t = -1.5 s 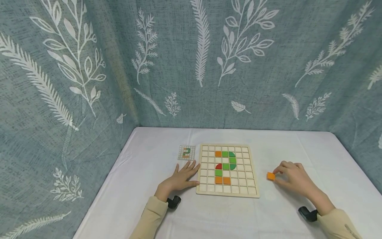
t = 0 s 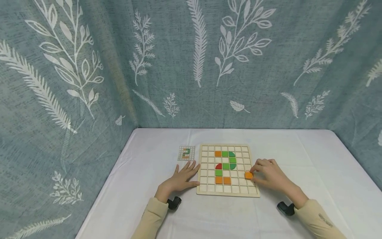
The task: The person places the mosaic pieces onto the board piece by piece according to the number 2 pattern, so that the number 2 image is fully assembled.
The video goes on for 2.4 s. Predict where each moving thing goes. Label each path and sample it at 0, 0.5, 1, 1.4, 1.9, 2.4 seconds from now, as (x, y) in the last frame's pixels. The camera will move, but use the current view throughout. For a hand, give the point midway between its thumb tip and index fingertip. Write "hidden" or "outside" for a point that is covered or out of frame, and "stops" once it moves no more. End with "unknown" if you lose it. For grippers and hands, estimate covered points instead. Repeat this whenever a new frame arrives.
orange square mosaic tile: (248, 175) (242, 178) (237, 180) (234, 181) stops
right hand: (241, 175) (235, 177) (230, 178) stops

